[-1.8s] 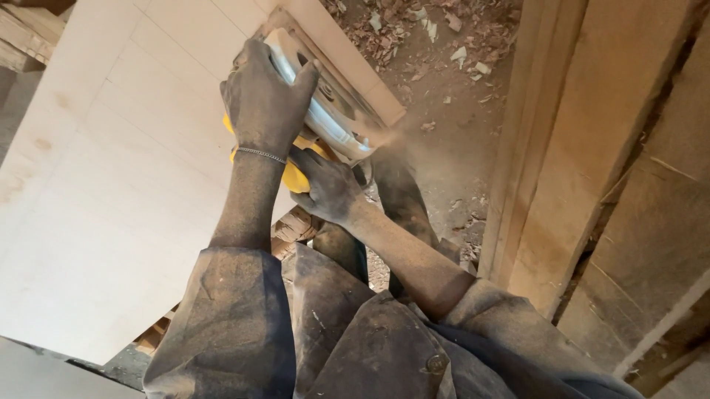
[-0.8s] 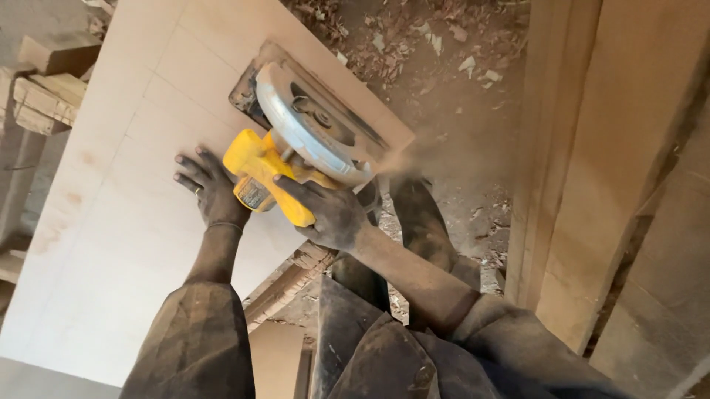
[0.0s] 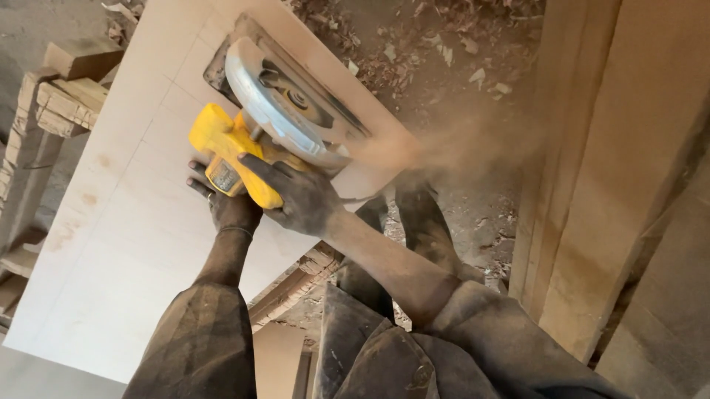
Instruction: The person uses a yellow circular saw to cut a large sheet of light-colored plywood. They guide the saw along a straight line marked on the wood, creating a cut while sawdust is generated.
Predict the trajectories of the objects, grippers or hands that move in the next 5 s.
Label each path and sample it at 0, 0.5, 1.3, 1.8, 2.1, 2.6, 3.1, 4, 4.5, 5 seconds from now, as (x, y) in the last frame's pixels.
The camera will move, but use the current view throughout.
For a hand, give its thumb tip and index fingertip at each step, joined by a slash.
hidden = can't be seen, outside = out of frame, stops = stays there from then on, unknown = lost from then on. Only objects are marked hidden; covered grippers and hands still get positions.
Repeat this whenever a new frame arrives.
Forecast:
yellow circular saw: (270, 119) (227, 99) (199, 85) (209, 94) (220, 105) (309, 213) (309, 209) (306, 207) (308, 195) (304, 188)
left hand: (258, 196)/(229, 161) (245, 197)/(214, 172) (263, 215)/(205, 169) (140, 50)/(80, 36) (218, 51)/(185, 58) (312, 152)/(285, 166) (292, 155)/(273, 159) (282, 148)/(264, 171) (281, 147)/(265, 164) (286, 136)/(262, 161)
right hand: (266, 201)/(245, 159) (223, 185)/(197, 135) (187, 171)/(158, 118) (196, 175)/(170, 122) (192, 177)/(178, 133) (272, 280)/(266, 229) (272, 275)/(263, 231) (277, 274)/(265, 222) (280, 263)/(274, 218) (281, 257)/(278, 218)

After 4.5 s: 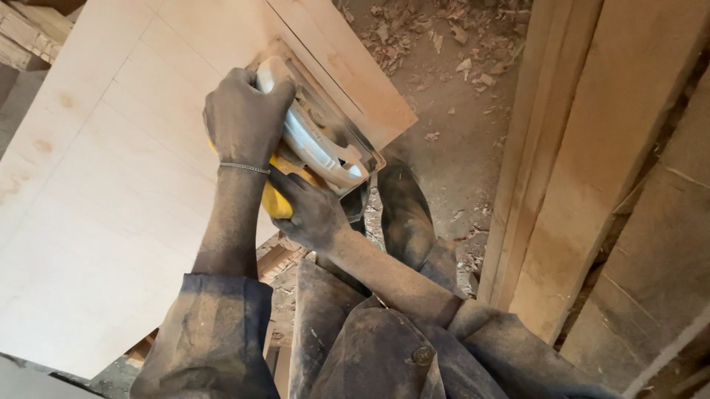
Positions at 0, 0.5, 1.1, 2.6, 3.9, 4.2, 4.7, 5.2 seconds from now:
yellow circular saw: (304, 144) (300, 136) (296, 129) (178, 64) (197, 67) (261, 158) (273, 209) (265, 209)
left hand: (282, 86)/(263, 104) (288, 76)/(262, 99) (288, 71)/(258, 78) (218, 190)/(144, 150) unknown
right hand: (269, 215)/(267, 167) (271, 207)/(269, 169) (270, 205)/(265, 160) (157, 156)/(132, 89) (163, 132)/(142, 71) (220, 224)/(215, 169) (231, 276)/(223, 226) (225, 268)/(219, 219)

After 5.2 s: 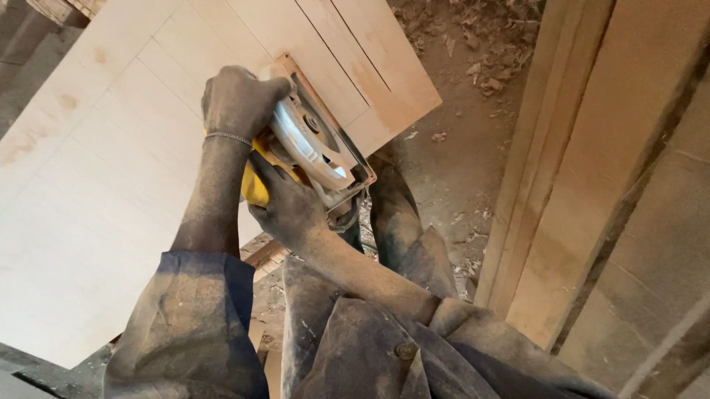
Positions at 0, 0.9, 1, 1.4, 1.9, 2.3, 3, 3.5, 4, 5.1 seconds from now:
yellow circular saw: (297, 145) (296, 141) (296, 140) (298, 134) (296, 126) (286, 114) (247, 99) (212, 72) (179, 46) (220, 52)
left hand: (287, 89)/(260, 102) (285, 82)/(262, 95) (285, 80)/(264, 94) (288, 78)/(267, 74) (290, 70)/(269, 76) (278, 68)/(251, 70) (196, 163)/(155, 132) (203, 176)/(165, 145) (219, 173)/(145, 131) outside
right hand: (251, 205)/(251, 152) (256, 199)/(254, 145) (258, 199)/(255, 147) (259, 194)/(262, 154) (265, 189)/(266, 158) (261, 184)/(261, 141) (228, 182)/(215, 130) (188, 147)/(177, 93) (145, 126)/(124, 56) (181, 112)/(166, 49)

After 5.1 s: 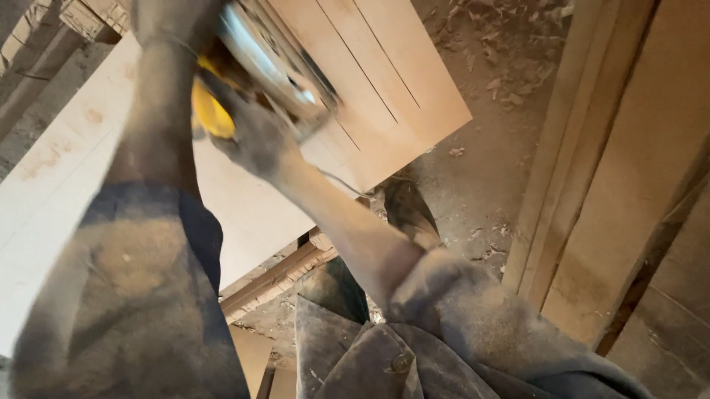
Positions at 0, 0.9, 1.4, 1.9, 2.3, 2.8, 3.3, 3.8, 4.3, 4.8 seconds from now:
yellow circular saw: (250, 67) (310, 154) (309, 150) (310, 147) (315, 144) (316, 138) (313, 134) (286, 116) (258, 97) (238, 81)
left hand: outside/(220, 13) (301, 92)/(275, 111) (300, 88)/(275, 107) (299, 86)/(272, 103) (303, 86)/(281, 103) (307, 86)/(282, 100) (313, 80)/(298, 90) (192, 110)/(178, 131) (251, 200)/(206, 174) (258, 202)/(203, 176)
right hand: (211, 125)/(201, 65) (265, 210)/(267, 153) (266, 211)/(269, 152) (267, 209)/(269, 152) (277, 209)/(277, 157) (283, 202)/(285, 161) (282, 204)/(284, 162) (273, 188)/(264, 138) (226, 177)/(218, 120) (214, 167)/(202, 107)

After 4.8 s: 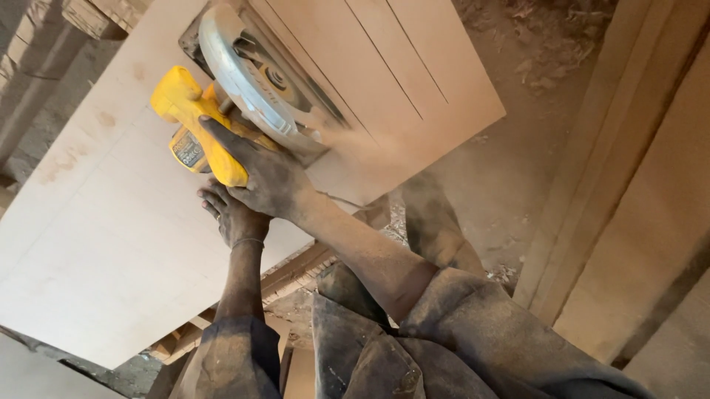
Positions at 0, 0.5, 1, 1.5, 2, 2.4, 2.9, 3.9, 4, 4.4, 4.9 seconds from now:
yellow circular saw: (240, 95) (216, 74) (232, 84) (319, 198) (294, 220) (293, 223) (293, 220) (300, 201) (299, 198) (299, 188) (298, 182)
left hand: (267, 208)/(210, 183) (251, 199)/(213, 176) (208, 20)/(178, 39) (321, 138)/(295, 150) (284, 171)/(268, 182) (277, 166)/(251, 187) (280, 162)/(257, 178) (279, 155)/(270, 146) (282, 150)/(267, 154) (288, 145)/(271, 158) (290, 142)/(272, 148)
right hand: (218, 187)/(202, 127) (199, 163)/(180, 99) (198, 156)/(186, 98) (279, 265)/(283, 211) (254, 282)/(250, 232) (254, 277)/(250, 223) (253, 273)/(253, 222) (266, 265)/(264, 215) (264, 265)/(264, 218) (272, 257)/(270, 219) (272, 255)/(272, 218)

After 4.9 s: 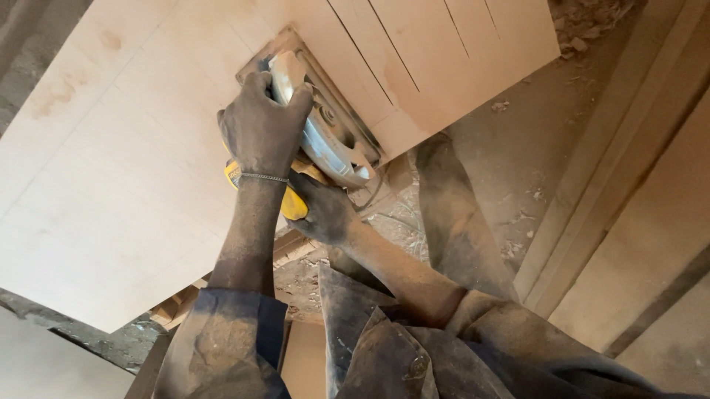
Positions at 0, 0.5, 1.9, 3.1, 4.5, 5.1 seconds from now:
yellow circular saw: (309, 136) (283, 128) (220, 91) (253, 112) (323, 215) (325, 206)
left hand: (304, 88)/(284, 96) (163, 104)/(172, 113) (171, 64)/(121, 33) (229, 38)/(201, 50) (320, 160)/(299, 160) (322, 153)/(297, 155)
right hand: (280, 214)/(280, 176) (261, 211)/(247, 159) (207, 171)/(187, 107) (213, 191)/(216, 145) (278, 272)/(285, 220) (284, 266)/(287, 216)

